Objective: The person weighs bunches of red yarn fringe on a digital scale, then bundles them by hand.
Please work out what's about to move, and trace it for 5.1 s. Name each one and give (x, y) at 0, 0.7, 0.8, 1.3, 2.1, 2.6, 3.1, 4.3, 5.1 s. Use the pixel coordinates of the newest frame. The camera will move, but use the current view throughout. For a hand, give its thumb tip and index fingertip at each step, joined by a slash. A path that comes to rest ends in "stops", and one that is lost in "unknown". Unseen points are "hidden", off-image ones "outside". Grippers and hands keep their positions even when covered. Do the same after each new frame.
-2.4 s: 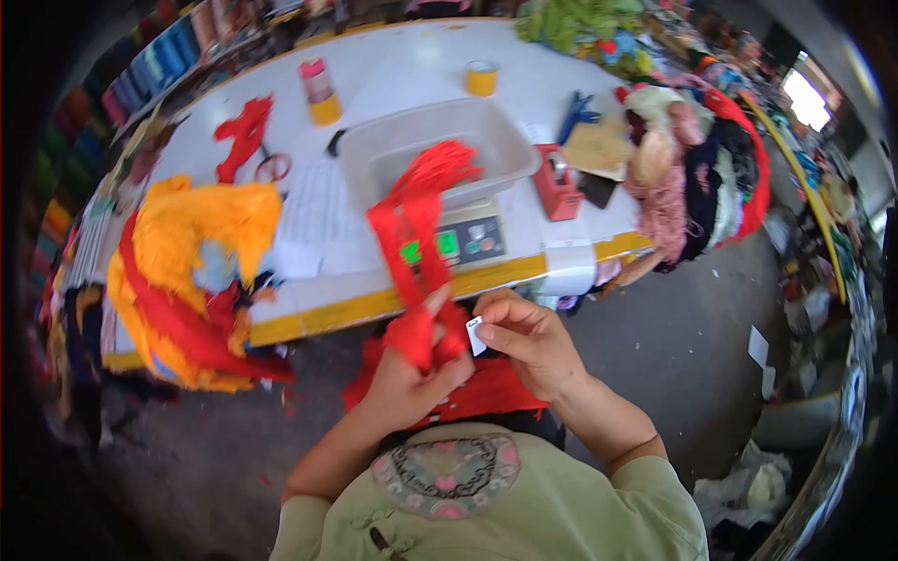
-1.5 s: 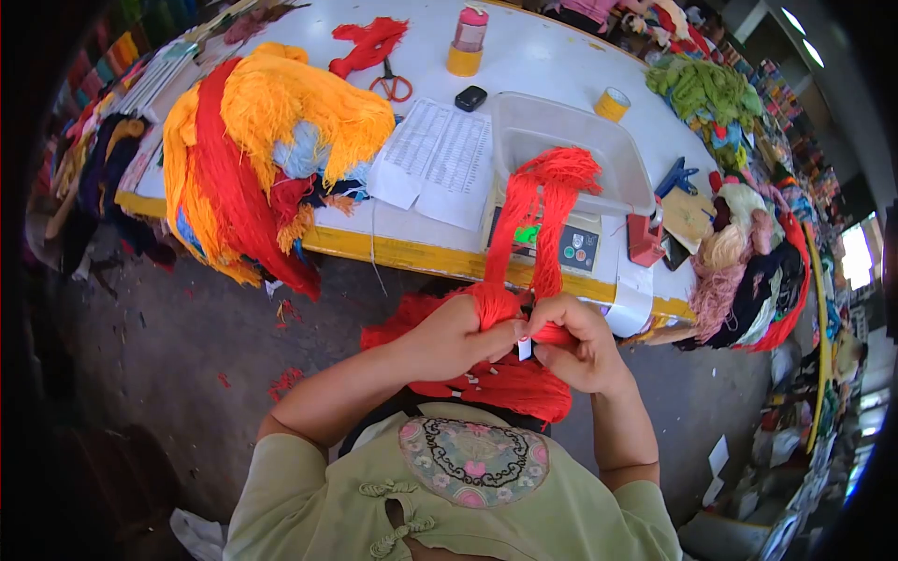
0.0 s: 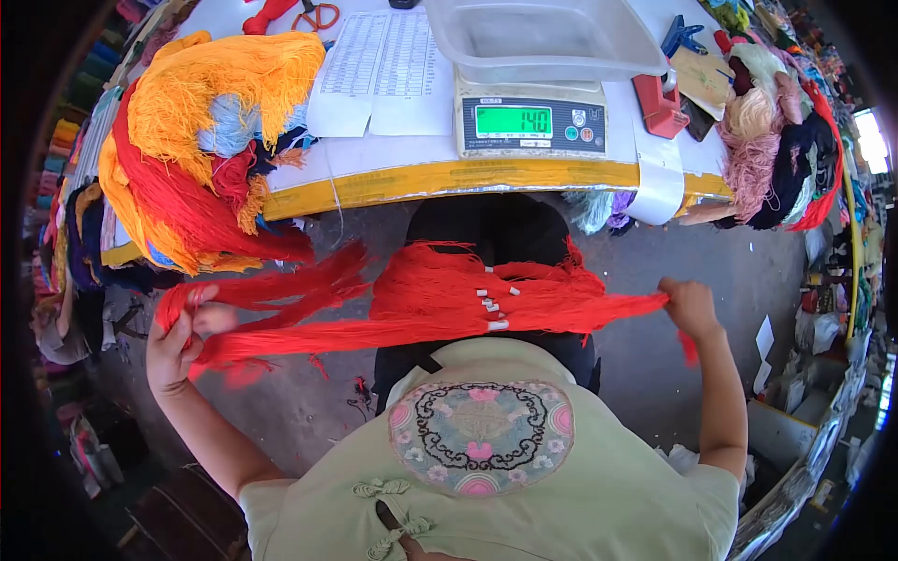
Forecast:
red yarn fringe bunch: (232, 295) (271, 221) (281, 212) (386, 202) (633, 263) outside (500, 8) (523, 18) (555, 88)
thin red yarn bunch: hidden hidden hidden hidden (187, 327) (254, 204) (288, 184) (295, 165) (455, 245)
left hand: (182, 308)/(204, 289) (281, 291)/(317, 158) (333, 269)/(326, 165) (356, 269)/(390, 263) (91, 325)/(91, 319) (308, 137)/(320, 141) (332, 145)/(333, 145) (328, 142)/(331, 135) (509, 277)/(529, 223)
right hand: (663, 298)/(665, 293) (342, 278)/(349, 243) (358, 258)/(368, 229) (431, 219)/(412, 214) (702, 239)/(697, 245) unknown

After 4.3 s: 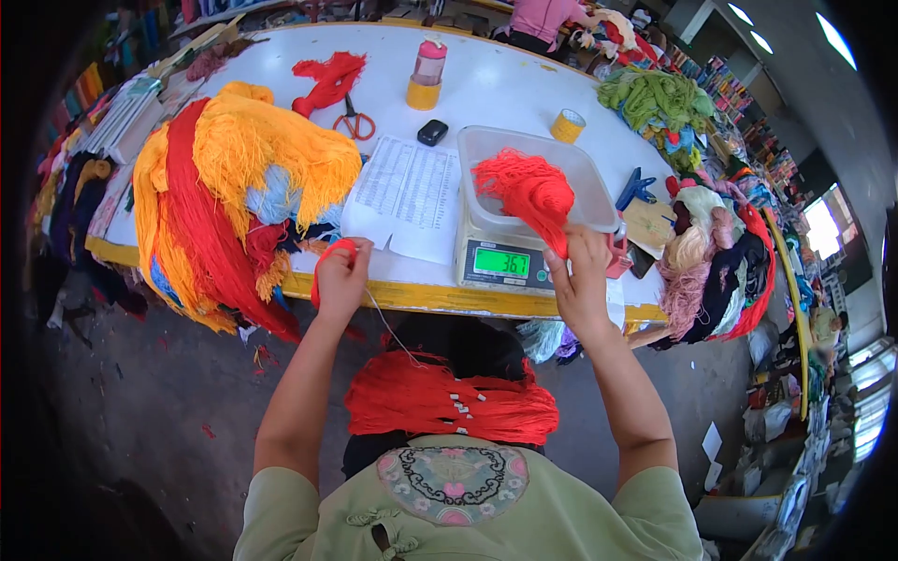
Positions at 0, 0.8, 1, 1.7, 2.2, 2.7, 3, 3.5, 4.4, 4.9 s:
red yarn fringe bunch: (533, 194) (548, 249) (553, 250) (558, 260) (557, 257) (559, 257) (552, 248) (539, 253) (539, 261) (471, 363)
thin red yarn bunch: (331, 255) (470, 339) (475, 343) (474, 343) (485, 349) (508, 340) (474, 336) (494, 329) (469, 302) (207, 280)
small white label: hidden hidden hidden (601, 311) (600, 315) (568, 359) (521, 342) (527, 367) (514, 323) (560, 353)
left hand: (364, 247)/(365, 242) (508, 364)/(523, 330) (511, 367)/(524, 336) (514, 367)/(522, 346) (521, 369)/(534, 351) (545, 378)/(555, 315) (515, 367)/(524, 306) (519, 356)/(516, 351) (508, 329)/(511, 322) (182, 316)/(227, 307)
right hand: (546, 265)/(556, 247) (601, 297)/(602, 287) (599, 300)/(598, 290) (599, 318)/(603, 306) (602, 324)/(606, 314) (571, 356)/(573, 350) (527, 350)/(522, 334) (533, 361)/(537, 342) (564, 334)/(565, 315) (670, 332)/(672, 327)

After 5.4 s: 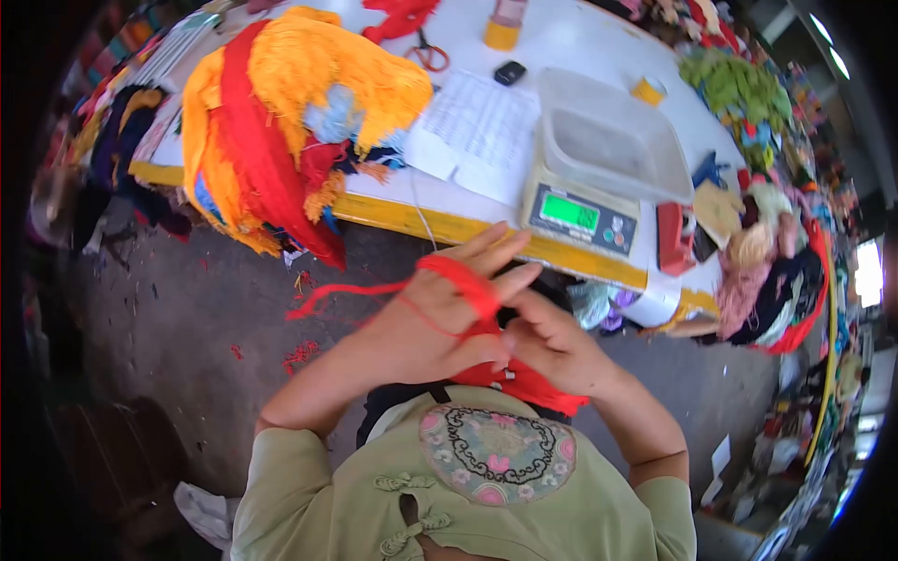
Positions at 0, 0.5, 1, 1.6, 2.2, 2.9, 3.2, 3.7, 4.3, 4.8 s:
thin red yarn bunch: (452, 278) (598, 133) (710, 39) (611, 151) stops
thick red yarn hank: (255, 151) (255, 151) (255, 151) (255, 151) (249, 140) (212, 102) (121, 64) (188, 374) (267, 377) (255, 248)
left hand: (506, 333)/(520, 261) (469, 311)/(468, 300) (448, 305)/(448, 299) (385, 289)/(388, 284) (235, 60)/(211, 61) (208, 9)/(208, 9) unknown

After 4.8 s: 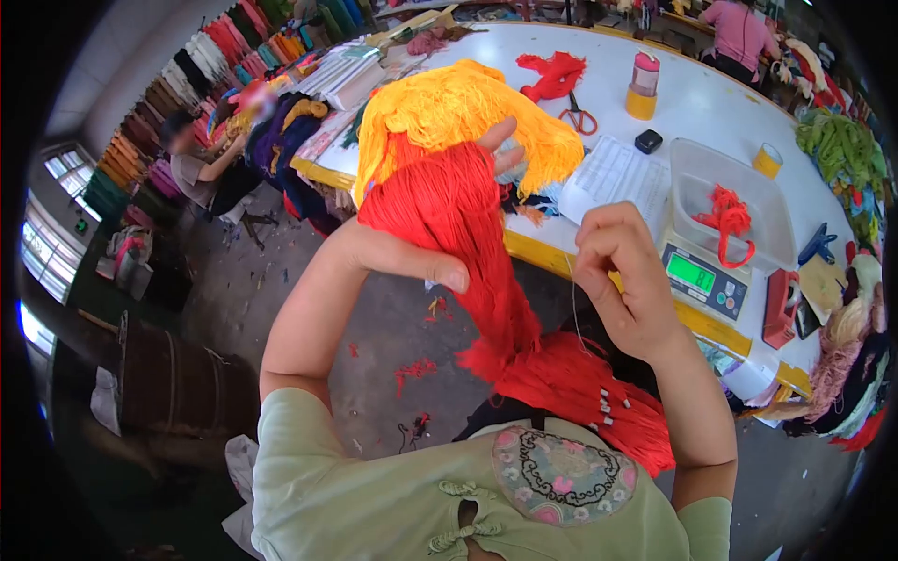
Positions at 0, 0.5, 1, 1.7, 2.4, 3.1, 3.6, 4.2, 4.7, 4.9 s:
thick red yarn hank: (456, 231) (417, 180) (367, 157) (329, 186) (526, 259) (536, 258) (501, 329) (465, 361) (432, 306) (443, 284)
red yarn fringe bunch: hidden hidden hidden hidden hidden hidden (610, 189) (774, 117) (721, 198) (721, 198)
left hand: (476, 301)/(521, 160) (348, 103)/(439, 58) (281, 31)/outside (178, 62)/outside (556, 255)/(579, 228) (564, 258)/(578, 233) (496, 327)/(498, 338) (435, 343)/(434, 345) (407, 279)/(411, 289) (382, 252)/(400, 247)
right hand: (561, 284)/(571, 266) (561, 276)/(563, 270) (530, 347)/(527, 338) (521, 350)/(507, 340) (572, 270)/(577, 262) (581, 249)/(583, 247) (699, 89)/(681, 103) unknown

